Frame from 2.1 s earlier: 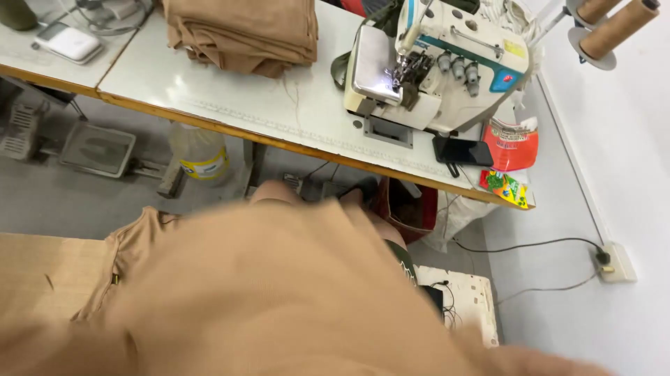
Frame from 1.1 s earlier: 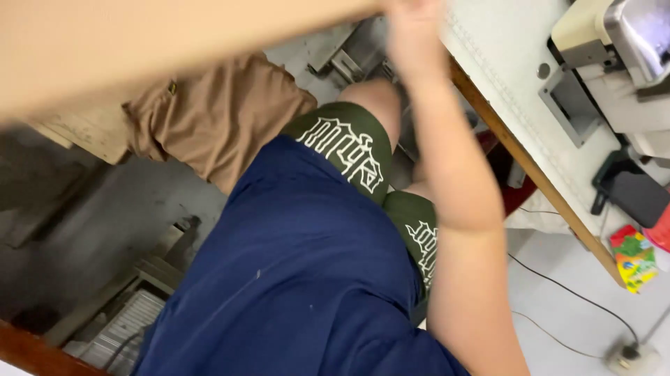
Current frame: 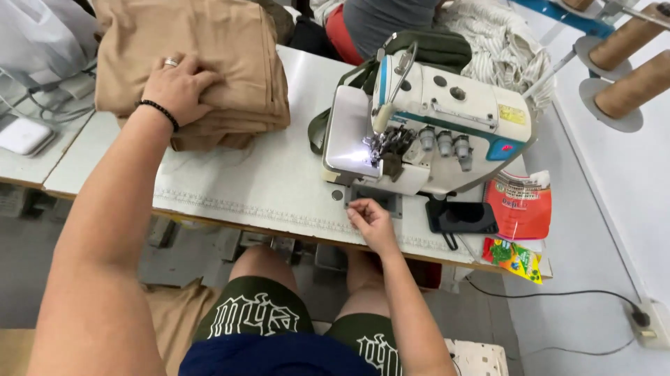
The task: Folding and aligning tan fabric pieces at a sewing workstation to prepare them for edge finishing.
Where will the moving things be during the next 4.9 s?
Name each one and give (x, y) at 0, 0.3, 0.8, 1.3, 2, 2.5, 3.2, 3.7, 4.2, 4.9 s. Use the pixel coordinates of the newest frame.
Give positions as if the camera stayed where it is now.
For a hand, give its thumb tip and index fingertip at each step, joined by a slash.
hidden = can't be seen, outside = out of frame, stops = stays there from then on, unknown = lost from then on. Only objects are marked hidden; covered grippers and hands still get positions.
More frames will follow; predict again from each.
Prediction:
tan shirt body with white label: (194, 57) (197, 30) (189, 75) (204, 77) (240, 190) (247, 180) (234, 176) (239, 178) (232, 186) (234, 208)
left hand: (211, 102)/(220, 79) (191, 52)/(198, 48) (206, 136)/(212, 76) (207, 89)/(208, 65) (286, 229)/(283, 182) (244, 133)/(231, 92) (260, 178)/(247, 136) (294, 225)/(294, 205) (311, 220)/(304, 199) (307, 213)/(304, 201)
right hand: (349, 212)/(350, 208) (352, 206)/(350, 204) (347, 208)/(348, 202) (351, 204)/(353, 198) (349, 206)/(351, 200) (341, 211)/(345, 202) (340, 210)/(343, 202) (335, 211)/(341, 202) (323, 206)/(327, 204) (328, 213)/(327, 201)

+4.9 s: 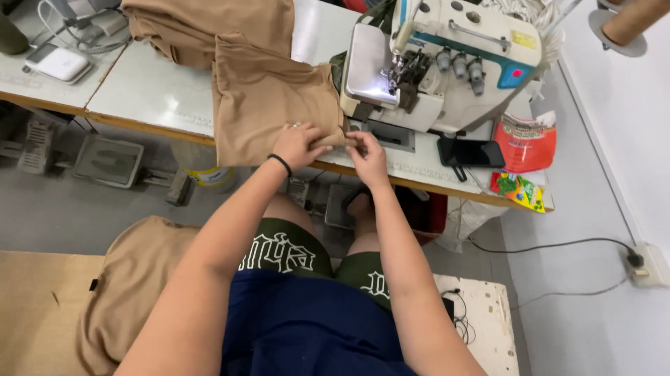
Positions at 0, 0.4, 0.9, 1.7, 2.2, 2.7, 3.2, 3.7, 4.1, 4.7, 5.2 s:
left hand: (328, 148)/(324, 138) (342, 150)/(333, 142) (330, 146)/(327, 140) (315, 166)/(314, 139) (313, 139)/(313, 141) (288, 130)/(271, 98) (263, 77)/(263, 87) (231, 69)/(224, 65) (223, 92)/(218, 82) (241, 103)/(237, 103) (262, 98)/(247, 64)
right hand: (347, 147)/(347, 134) (341, 155)/(351, 151) (339, 155)/(348, 145) (341, 144)/(344, 150) (338, 150)/(350, 126) (345, 146)/(343, 138) (309, 119)/(298, 109) (307, 94)/(295, 82) (270, 114)/(277, 96) (296, 82)/(295, 77) (341, 34)/(342, 33)

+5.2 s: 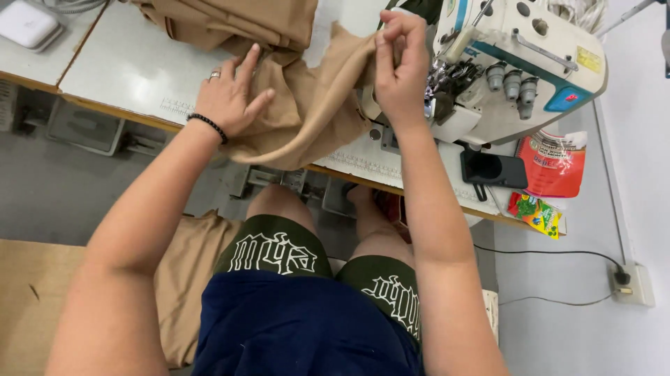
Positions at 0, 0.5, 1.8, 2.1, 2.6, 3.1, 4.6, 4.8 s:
tan shirt body with white label: (298, 104) (271, 109) (254, 105) (264, 100) (264, 100) (310, 115) (362, 104) (339, 78)
tan sleeve piece: hidden (183, 87) (229, 163) (246, 191) (280, 225) (280, 238) stops
tan sleeve piece: hidden hidden hidden (238, 213) (286, 208) hidden hidden hidden
left hand: (272, 91)/(257, 46) (214, 83)/(211, 75) (148, 64)/(146, 65) (268, 164)/(268, 138) (243, 216)/(238, 206) (314, 142)/(316, 137) outside (382, 171)/(374, 141)
right hand: (384, 37)/(385, 37) (328, 161)/(339, 131) (294, 105)/(302, 86) (266, 181)/(280, 117) (324, 236)/(317, 236) (382, 162)/(388, 159) (406, 166)/(413, 151) (377, 139)/(386, 134)

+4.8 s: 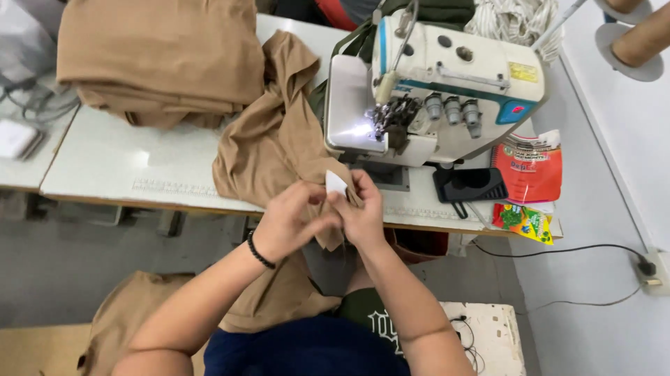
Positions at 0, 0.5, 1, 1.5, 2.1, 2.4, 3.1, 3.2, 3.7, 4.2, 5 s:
tan shirt body with white label: (277, 146) (284, 170) (299, 82) (274, 179) (274, 181) (273, 185) (271, 177) (274, 178) (271, 180) (276, 170) (263, 177)
left hand: (337, 221)/(323, 195) (238, 122)/(244, 138) unknown
right hand: (330, 190)/(343, 181) (344, 188)/(347, 174) (493, 29)/(491, 22) (379, 193)/(380, 197) (354, 174)/(363, 180) (329, 185)/(329, 177) (282, 223)/(284, 195) (284, 218)/(291, 194) (293, 201)/(292, 190) (288, 213)/(291, 192) (284, 289)/(293, 274)

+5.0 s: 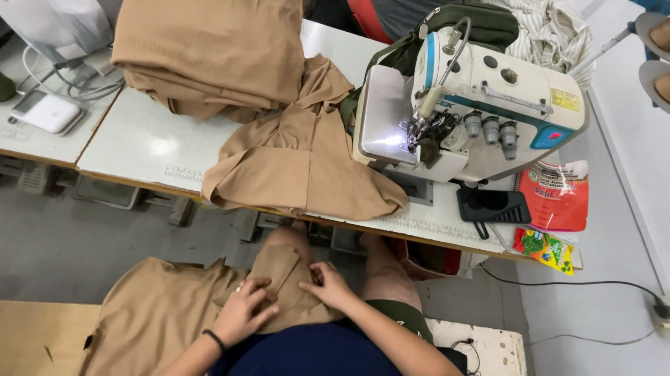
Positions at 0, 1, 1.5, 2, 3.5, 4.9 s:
tan sleeve piece: (283, 287) (287, 305) (276, 328) (286, 243) (333, 275) (282, 210)
left hand: (279, 307)/(275, 298) (303, 268)/(301, 264) (245, 343)/(226, 327) (209, 220)/(206, 220) (264, 280)/(270, 276) (198, 195)/(190, 190)
right hand: (299, 287)/(308, 273) (311, 285)/(315, 282) (313, 331)/(317, 325) (387, 237)/(392, 243) (432, 274)/(432, 280) (371, 206)/(376, 200)

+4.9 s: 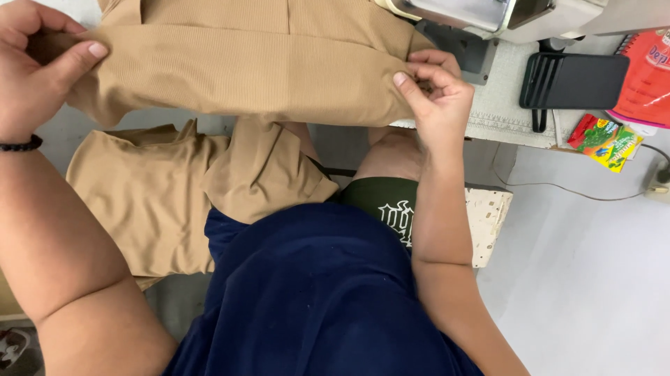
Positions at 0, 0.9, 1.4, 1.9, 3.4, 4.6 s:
tan sleeve piece: (251, 78) (234, 94) (233, 91) (318, 304) (386, 223) (380, 58)
left hand: (100, 44)/(80, 35) (48, 60)/(65, 52) (45, 57)/(47, 60) (195, 50)/(205, 81) (405, 219)/(405, 217) outside
right hand: (397, 75)/(406, 66) (400, 115)/(383, 121) (419, 109)/(418, 102) (388, 351)/(357, 336) (416, 224)/(429, 216) (461, 66)/(467, 68)

